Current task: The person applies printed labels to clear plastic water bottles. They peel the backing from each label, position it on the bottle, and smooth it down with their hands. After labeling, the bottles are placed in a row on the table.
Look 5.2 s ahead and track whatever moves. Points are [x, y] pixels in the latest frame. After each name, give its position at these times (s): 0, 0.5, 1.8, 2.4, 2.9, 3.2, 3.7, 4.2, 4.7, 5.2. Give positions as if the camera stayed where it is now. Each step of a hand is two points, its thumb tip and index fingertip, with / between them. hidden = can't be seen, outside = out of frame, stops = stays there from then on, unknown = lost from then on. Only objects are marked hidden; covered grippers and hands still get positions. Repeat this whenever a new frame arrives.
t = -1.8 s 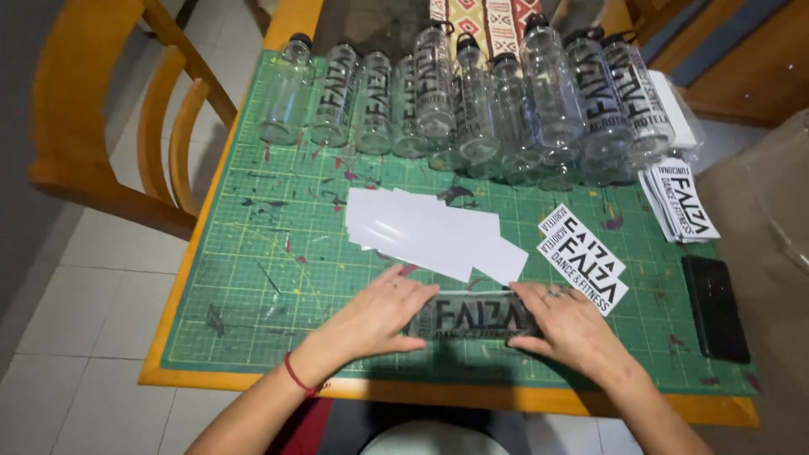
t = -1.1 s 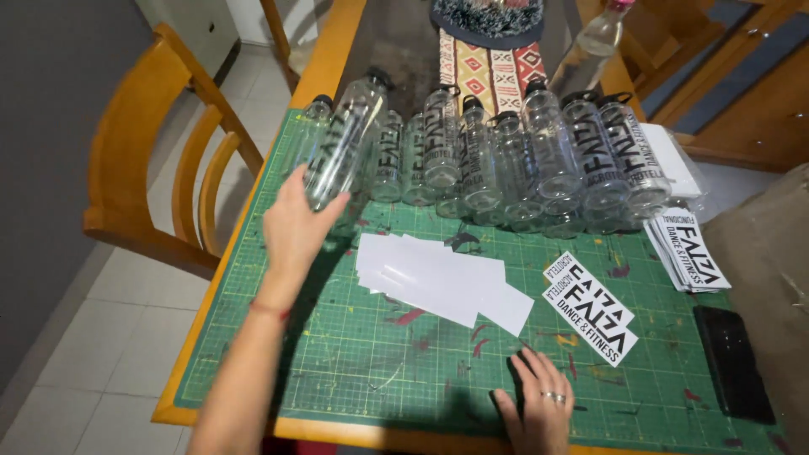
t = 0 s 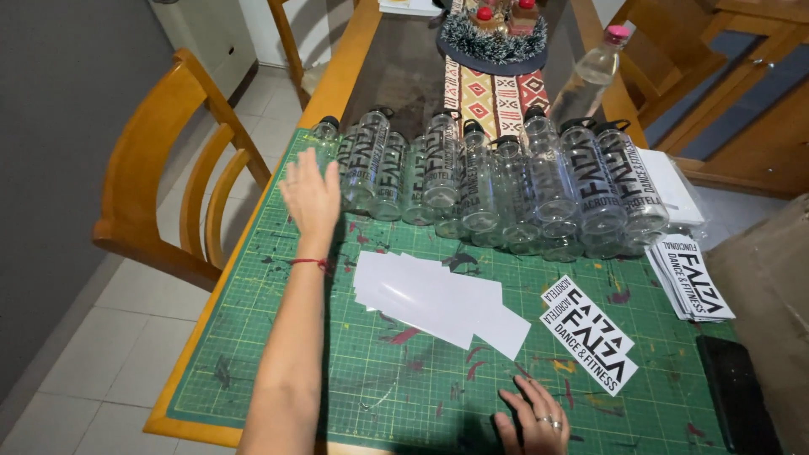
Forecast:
clear bottle with black cap: [319, 149] [294, 155] [488, 394] stops
FAIZA printed label: [590, 346] [590, 346] [588, 349] [505, 338] [520, 323] [526, 324] [526, 324] [518, 326] stops
left hand: [334, 161]/[312, 148] [291, 174]/[270, 173] [422, 417]/[445, 367] [468, 325]/[475, 310] [477, 355]/[488, 329] [490, 367]/[501, 328] [494, 374]/[502, 331] [499, 381]/[504, 334] stops
right hand: [499, 411]/[503, 390] [502, 411]/[505, 391] [603, 371]/[613, 350] [554, 357]/[572, 337] [495, 348]/[501, 335] [500, 342]/[505, 335] [501, 345]/[507, 340] [507, 345]/[507, 341] [509, 346]/[510, 340] [513, 342]/[510, 337]

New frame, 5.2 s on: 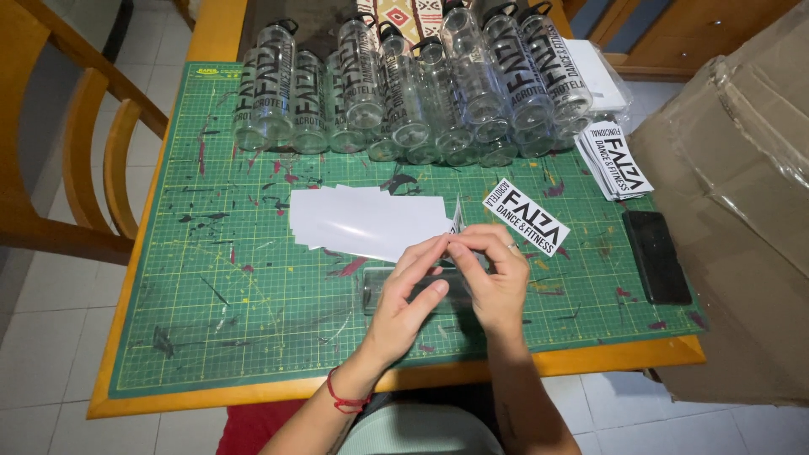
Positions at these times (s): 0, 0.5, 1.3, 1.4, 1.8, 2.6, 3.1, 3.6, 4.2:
left hand: [446, 284]/[446, 238] [447, 286]/[448, 240] [449, 289]/[450, 243] [448, 288]/[450, 242] [449, 290]/[448, 241] [449, 290]/[449, 240] [448, 289]/[449, 240] [447, 290]/[448, 240] [436, 258]/[439, 245]
right hand: [455, 241]/[451, 237] [454, 242]/[453, 239] [453, 244]/[458, 244] [456, 243]/[459, 240] [455, 247]/[453, 242] [459, 243]/[457, 239] [457, 243]/[454, 240] [457, 245]/[454, 240] [441, 257]/[441, 256]

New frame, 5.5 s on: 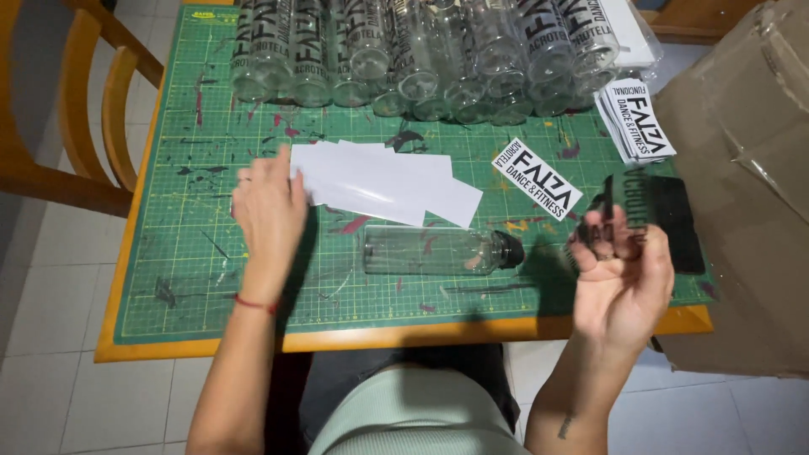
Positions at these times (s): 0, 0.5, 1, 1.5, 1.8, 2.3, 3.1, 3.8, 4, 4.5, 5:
FAIZA printed label: [616, 217] [466, 249] [438, 268] [443, 314] [444, 295] [431, 255] stops
left hand: [298, 173]/[283, 146] [461, 280]/[463, 239] [397, 275]/[410, 260] [393, 321]/[400, 307] [386, 303]/[387, 305] [385, 262]/[374, 271] [384, 256]/[370, 269] stops
right hand: [652, 244]/[635, 241] [457, 308]/[443, 281] [507, 272]/[513, 248] [501, 315]/[502, 319] [508, 295]/[507, 304] [489, 250]/[495, 258] [480, 243]/[493, 251] stops

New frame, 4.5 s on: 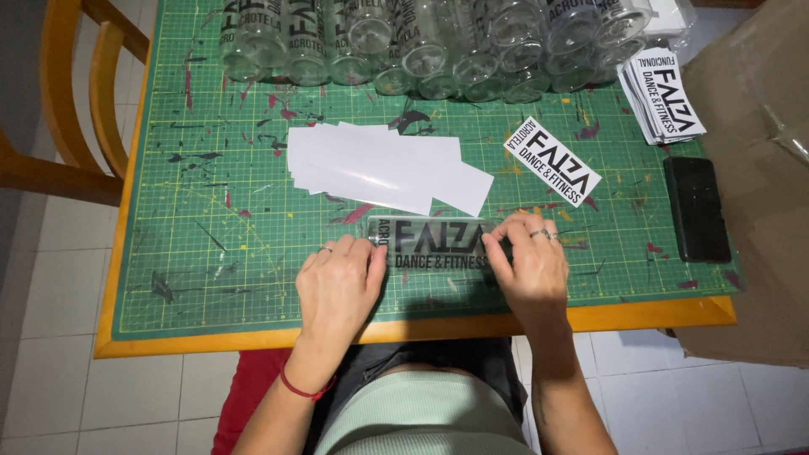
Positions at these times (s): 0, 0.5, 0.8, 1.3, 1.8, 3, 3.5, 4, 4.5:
left hand: [384, 250]/[368, 265] [384, 250]/[369, 265] [385, 250]/[368, 263] [385, 249]/[368, 262] [385, 249]/[368, 264] [388, 244]/[372, 214] [369, 241]/[375, 213] [372, 243]/[373, 216] [365, 240]/[374, 216]
right hand: [486, 237]/[500, 245] [485, 236]/[499, 245] [486, 235]/[498, 244] [485, 236]/[499, 244] [485, 236]/[499, 244] [483, 240]/[501, 241] [380, 286]/[399, 237] [466, 285]/[507, 239] [361, 289]/[383, 234]

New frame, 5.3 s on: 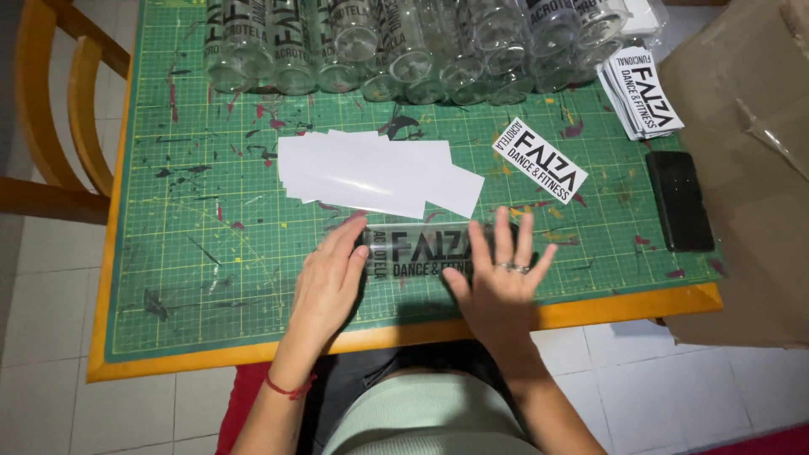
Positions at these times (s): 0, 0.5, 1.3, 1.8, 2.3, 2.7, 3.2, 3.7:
left hand: [363, 249]/[368, 221] [413, 263]/[401, 227] [430, 240]/[432, 218] [430, 272]/[427, 218] [371, 284]/[362, 201] [390, 271]/[393, 221] [385, 278]/[384, 219] [384, 281]/[376, 220]
right hand: [439, 268]/[472, 223] [437, 272]/[469, 225] [433, 243]/[440, 215] [440, 273]/[447, 217] [470, 277]/[476, 198] [427, 270]/[429, 215] [466, 274]/[470, 198] [472, 269]/[472, 221]

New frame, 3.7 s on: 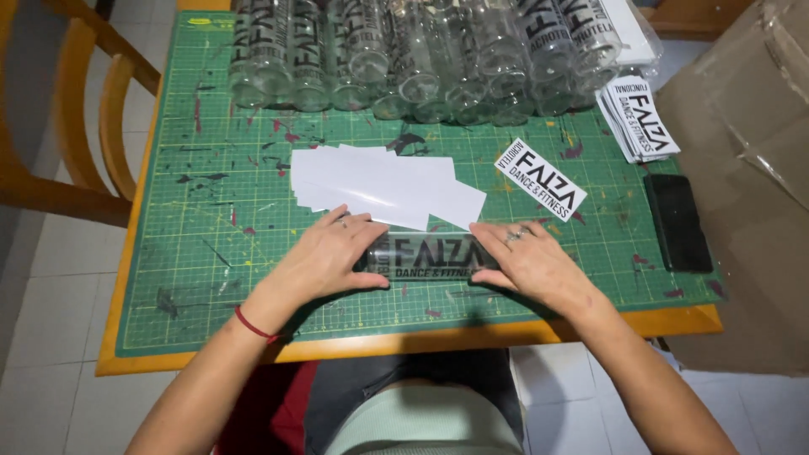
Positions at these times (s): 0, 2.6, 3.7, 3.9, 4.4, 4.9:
clear bottle with black cap: [440, 255] [447, 241] [225, 135] [112, 39] [198, 43] [197, 42]
FAIZA printed label: [429, 255] [436, 244] [214, 153] [108, 53] [193, 49] [192, 48]
left hand: [388, 287]/[383, 230] [385, 283]/[392, 226] [211, 223]/[152, 170] [151, 120]/[77, 101] [211, 87]/[161, 77] [218, 96]/[158, 64]
right hand: [473, 280]/[475, 233] outside [671, 178]/[658, 118] [622, 194]/[608, 139] [429, 236]/[406, 206] [429, 281]/[424, 217]

